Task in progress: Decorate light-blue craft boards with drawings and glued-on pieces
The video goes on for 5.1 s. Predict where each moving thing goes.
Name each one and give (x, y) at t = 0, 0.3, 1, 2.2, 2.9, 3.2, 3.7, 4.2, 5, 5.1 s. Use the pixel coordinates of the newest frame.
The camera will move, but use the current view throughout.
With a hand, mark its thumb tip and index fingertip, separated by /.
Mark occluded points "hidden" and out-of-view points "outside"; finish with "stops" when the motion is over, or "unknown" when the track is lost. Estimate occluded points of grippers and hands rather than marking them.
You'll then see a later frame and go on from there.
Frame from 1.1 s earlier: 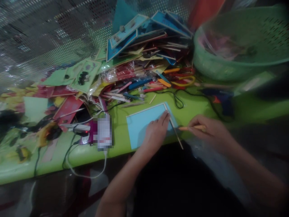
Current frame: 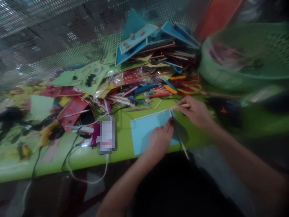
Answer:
orange pencil: (181, 106) (181, 107) (183, 111) (194, 133) (203, 148) (203, 147) (210, 138) (180, 129) (170, 139) (170, 140)
long thin wooden stick: (180, 136) (180, 136) (179, 136) (179, 135) (179, 135) (179, 135) (180, 139) (174, 140) (174, 144) (174, 144)
left hand: (167, 131)/(172, 123) (168, 131)/(172, 124) (167, 131)/(172, 124) (165, 132)/(173, 121) (165, 131)/(173, 121) (165, 131)/(173, 121) (169, 129)/(173, 115) (163, 142)/(169, 112) (164, 146)/(167, 116) (165, 147)/(167, 117)
right hand: (178, 106)/(179, 107) (179, 108)/(180, 108) (180, 111)/(180, 111) (190, 132)/(190, 133) (198, 145)/(198, 147) (198, 144)/(198, 146) (204, 133)/(206, 135) (181, 124)/(184, 125) (173, 130)/(177, 135) (172, 130)/(176, 135)

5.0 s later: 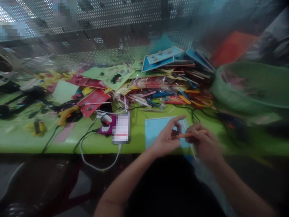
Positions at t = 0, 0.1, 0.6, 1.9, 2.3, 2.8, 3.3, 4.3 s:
light-blue card sheet: (166, 133) (166, 133) (166, 133) (166, 133) (167, 134) (169, 136) (172, 141) (171, 140)
orange pencil: (190, 134) (190, 135) (148, 101) (139, 97) stops
long thin wooden stick: (190, 140) (190, 140) (186, 134) hidden (148, 114) stops
left hand: (179, 144)/(184, 118) (179, 144)/(185, 119) (146, 109)/(148, 97) (149, 111)/(151, 110) (165, 122)/(161, 117) (164, 123)/(163, 117) (168, 123)/(166, 124) (167, 124)/(165, 125)
right hand: (191, 129)/(192, 135) (190, 129)/(192, 135) (193, 153)/(189, 149) (168, 103)/(165, 105) (189, 95)/(187, 94) (187, 96)/(186, 96) (186, 95)/(185, 95) unknown

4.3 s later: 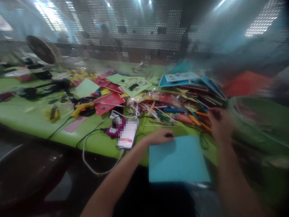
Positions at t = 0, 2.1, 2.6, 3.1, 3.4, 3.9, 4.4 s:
light-blue card sheet: (177, 159) (178, 144) stops
yellow-handled scissors: (205, 122) hidden (224, 190) (224, 188) (223, 187) (224, 187) (220, 187)
left hand: (174, 140)/(172, 141) (171, 126)/(167, 129) stops

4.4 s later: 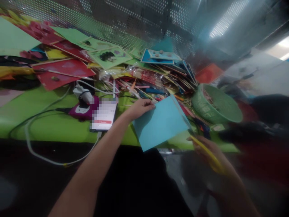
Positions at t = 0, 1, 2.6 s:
light-blue card sheet: (161, 122) (160, 126) (161, 132)
left hand: (155, 106)/(151, 110) (157, 110)/(152, 113) (158, 115)/(153, 117)
right hand: (193, 144)/(188, 141) (191, 145)/(187, 139) (185, 141)/(185, 135)

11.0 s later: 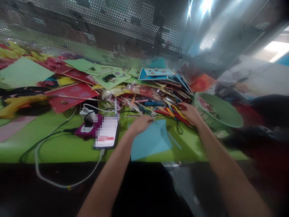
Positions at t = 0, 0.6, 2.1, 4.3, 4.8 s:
light-blue card sheet: (151, 140) (148, 134) (159, 141) stops
left hand: (152, 122)/(153, 126) (147, 119)/(152, 118) (154, 123)/(158, 122) (141, 124)/(142, 124) (141, 125)/(142, 124)
right hand: (181, 112)/(178, 105) (174, 124)/(173, 125) (198, 144)/(190, 141) unknown

